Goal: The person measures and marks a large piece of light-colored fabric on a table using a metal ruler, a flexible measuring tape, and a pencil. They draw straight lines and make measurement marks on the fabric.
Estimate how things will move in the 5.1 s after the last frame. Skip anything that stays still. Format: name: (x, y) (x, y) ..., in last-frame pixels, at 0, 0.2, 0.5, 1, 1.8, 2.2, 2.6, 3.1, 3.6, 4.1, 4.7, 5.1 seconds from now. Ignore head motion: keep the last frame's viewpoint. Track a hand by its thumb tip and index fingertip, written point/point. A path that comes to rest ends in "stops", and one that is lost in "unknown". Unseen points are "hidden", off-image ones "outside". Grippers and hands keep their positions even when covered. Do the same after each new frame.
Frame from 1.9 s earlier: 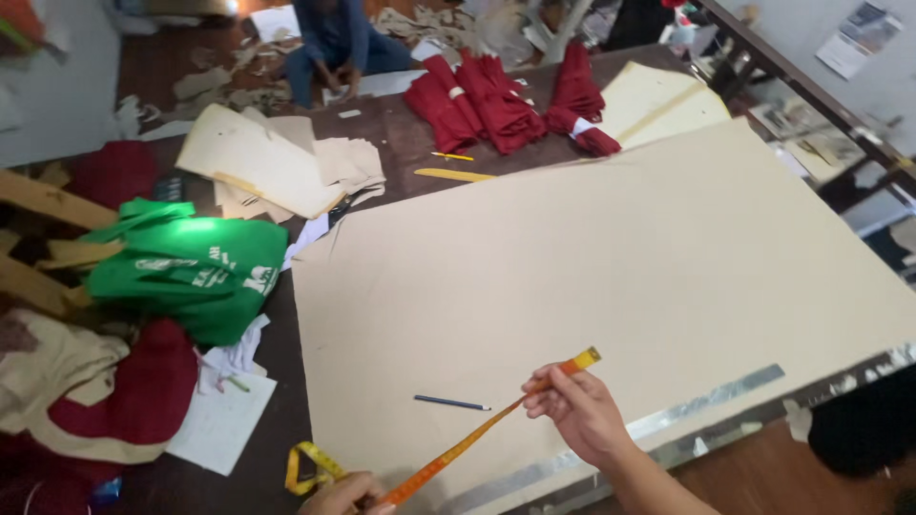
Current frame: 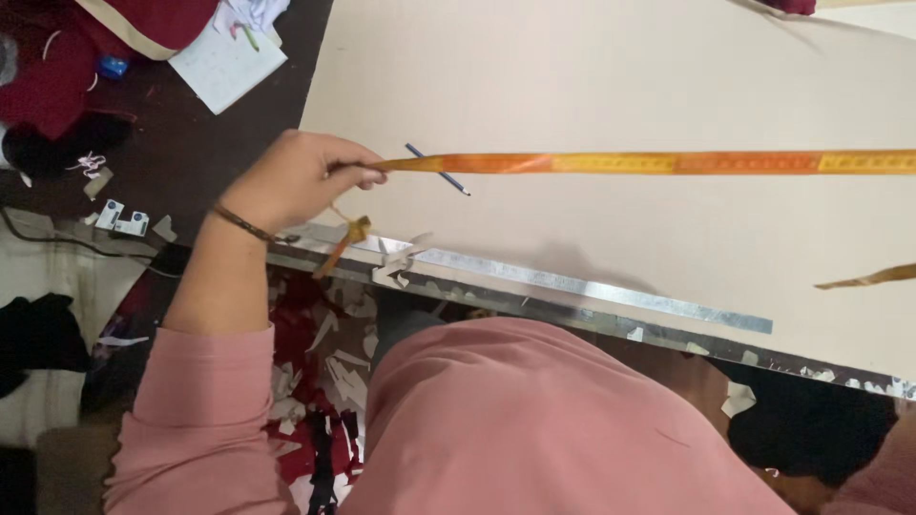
orange and yellow measuring tape: (630, 163) (628, 162) (556, 246) (447, 201) (524, 285) (593, 300) (480, 285) (471, 286) (479, 288) (495, 291) (527, 300) (511, 303)
large beige fabric: (644, 114) (644, 114) (644, 114) (644, 114) (644, 114) (644, 114) (644, 114) (644, 114) (644, 114) (644, 114) (644, 114) (627, 142)
left hand: (370, 182)/(388, 179) (301, 171)/(325, 167) (265, 257)/(274, 274) (310, 225)/(323, 230) (326, 267)/(335, 269) (432, 292)/(437, 289) (294, 249)/(290, 246) (320, 279)/(309, 256) (323, 284)/(317, 259) (331, 290)/(326, 264) (327, 276)/(321, 261) (342, 256)/(326, 258)

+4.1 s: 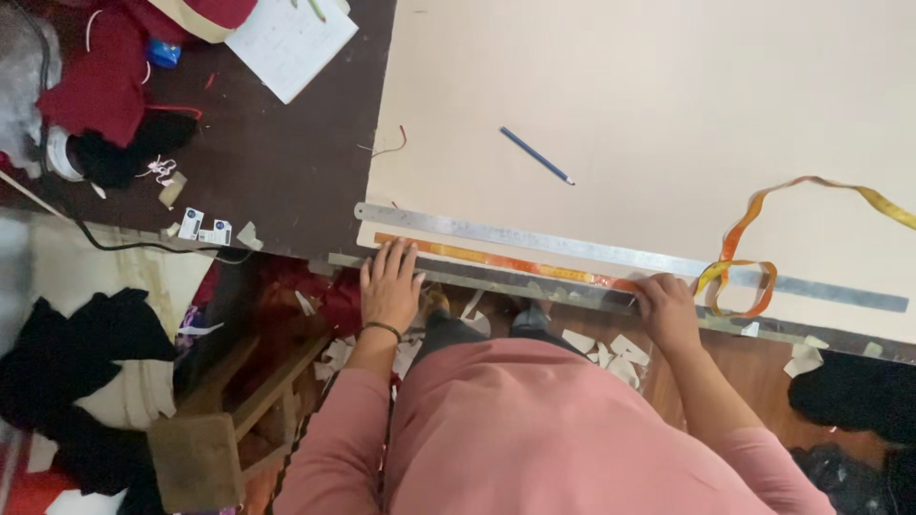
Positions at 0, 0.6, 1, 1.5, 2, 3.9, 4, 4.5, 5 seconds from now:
orange and yellow measuring tape: (601, 280) (626, 284) (602, 284) (654, 296) (637, 285) (502, 270) (509, 260) (615, 275) (645, 279)
large beige fabric: (687, 86) (687, 86) (713, 109) (736, 112) (724, 79) (711, 75) (694, 103) stops
left hand: (424, 285)/(415, 256) (420, 270)/(409, 252) (433, 248)/(413, 249) (460, 257)/(452, 259) (457, 278)/(445, 262) (456, 280)/(449, 266) (454, 269)/(447, 254) (449, 286)/(443, 261) (455, 276)/(443, 249)
right hand: (635, 297)/(635, 287) (831, 269)/(826, 259) outside outside (640, 20)/(645, 1) outside outside (650, 252)/(645, 246) (718, 301)/(724, 293)

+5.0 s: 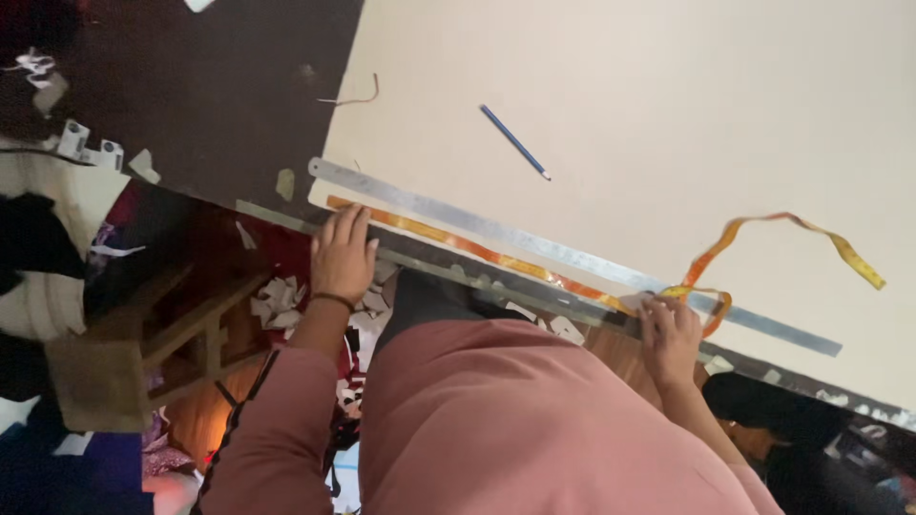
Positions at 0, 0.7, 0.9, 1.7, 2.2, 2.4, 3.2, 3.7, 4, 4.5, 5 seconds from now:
orange and yellow measuring tape: (572, 286) (588, 290) (580, 286) (581, 288) (597, 285) (592, 285) (567, 277) (553, 269) (539, 260) stops
long metal ruler: (572, 257) (572, 257) (572, 257) (572, 257) (572, 257) (572, 257) (583, 262) (625, 260) (607, 247) stops
left hand: (377, 250)/(367, 219) (359, 233)/(350, 209) (360, 234)/(349, 211) (355, 235)/(345, 209) (362, 235)/(342, 205) (361, 234)/(343, 204) (317, 237)/(333, 211) (322, 229)/(330, 212) (331, 87)/(321, 52) (328, 26)/(296, 11) (337, 51)/(303, 20)
right hand: (642, 318)/(649, 312) (645, 303)/(646, 293) (591, 276)/(590, 267) (618, 315)/(620, 305) (636, 310)/(630, 302) (625, 317)/(623, 305) (414, 221)/(416, 216) (456, 223)/(462, 207) (480, 113)/(484, 112) outside outside

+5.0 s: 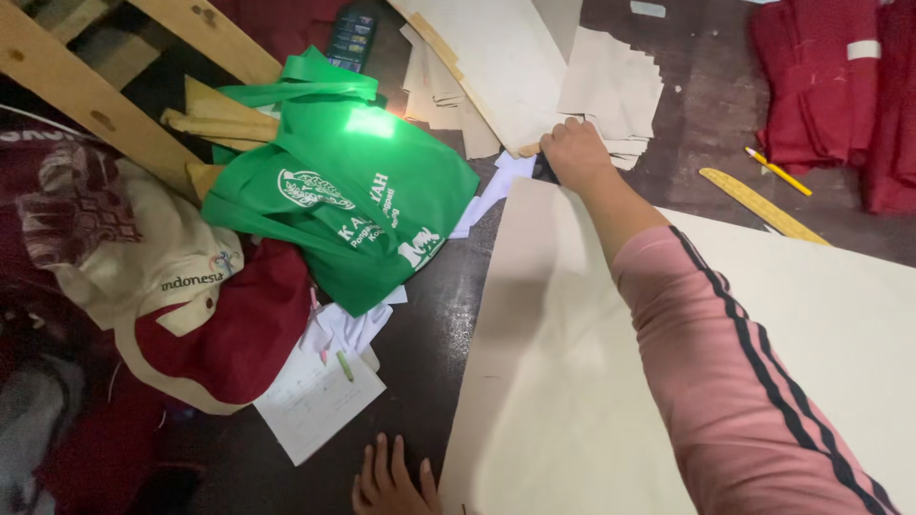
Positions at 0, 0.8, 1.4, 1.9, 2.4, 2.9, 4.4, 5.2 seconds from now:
black tailor's scissors: (547, 162) outside outside outside outside outside outside outside
left hand: (428, 470)/(397, 448) outside outside outside outside outside outside outside
right hand: (557, 162)/(550, 154) outside outside outside outside outside outside outside

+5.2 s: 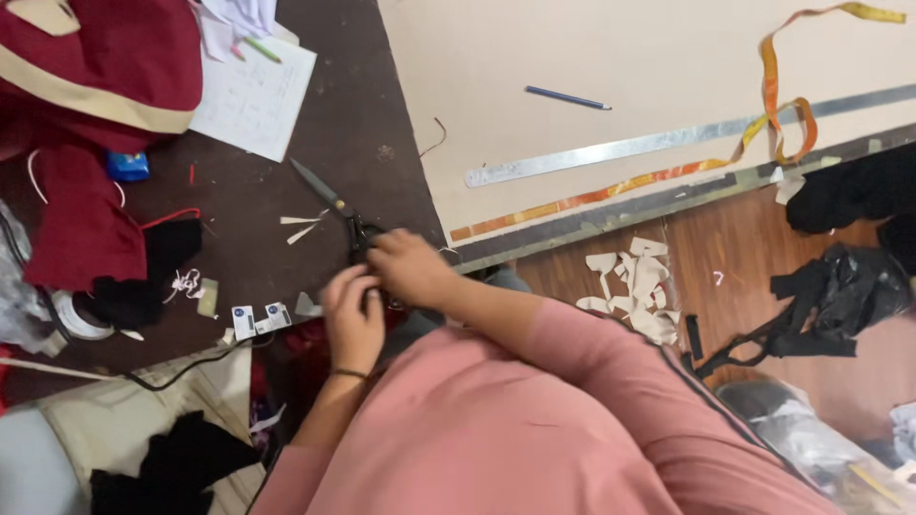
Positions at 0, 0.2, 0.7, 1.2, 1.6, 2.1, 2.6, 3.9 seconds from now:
orange and yellow measuring tape: (673, 172) (673, 172) (689, 167) (675, 179) (695, 167) (765, 141) (799, 125) (793, 135)
left hand: (374, 301)/(377, 290) (434, 291)/(450, 280) (458, 289)/(458, 259) (485, 286)/(477, 249) (494, 283)/(478, 249) (483, 290)/(465, 239) (479, 292)/(460, 252) (482, 279)/(465, 251)
right hand: (361, 292)/(376, 267) (511, 240)/(495, 230) (590, 225)/(572, 218) (580, 230)/(563, 218) (624, 215)/(610, 199) (809, 141)/(801, 136) outside/(899, 93) (844, 166)/(839, 141)

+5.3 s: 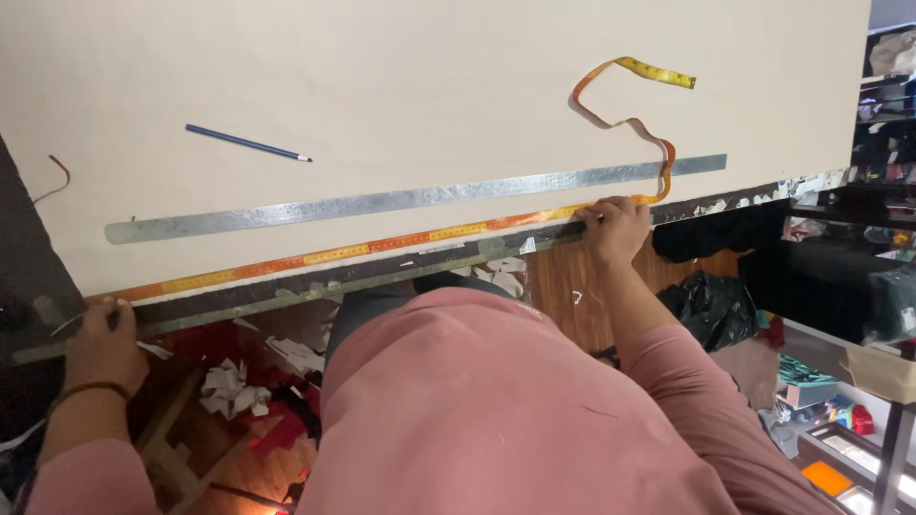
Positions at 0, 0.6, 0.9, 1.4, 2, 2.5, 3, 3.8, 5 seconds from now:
orange and yellow measuring tape: (479, 226) (452, 220) (448, 231) (452, 230) (484, 221) (487, 223) (486, 223) (460, 234) (477, 228)
left hand: (139, 359)/(123, 306) (94, 322)/(102, 313) (155, 366)/(123, 308) (144, 354)/(121, 306) (155, 342)/(120, 298) (149, 346)/(123, 298) (147, 346)/(125, 295) (158, 362)/(121, 306) (137, 333)/(120, 301)
right hand: (583, 215)/(592, 215) (556, 201)/(570, 200) (577, 209)/(588, 204) (574, 206)/(587, 205) (574, 208)/(578, 208) (574, 209)/(577, 211) (572, 211)/(579, 211) (575, 210)/(588, 209) (577, 209)/(575, 214)

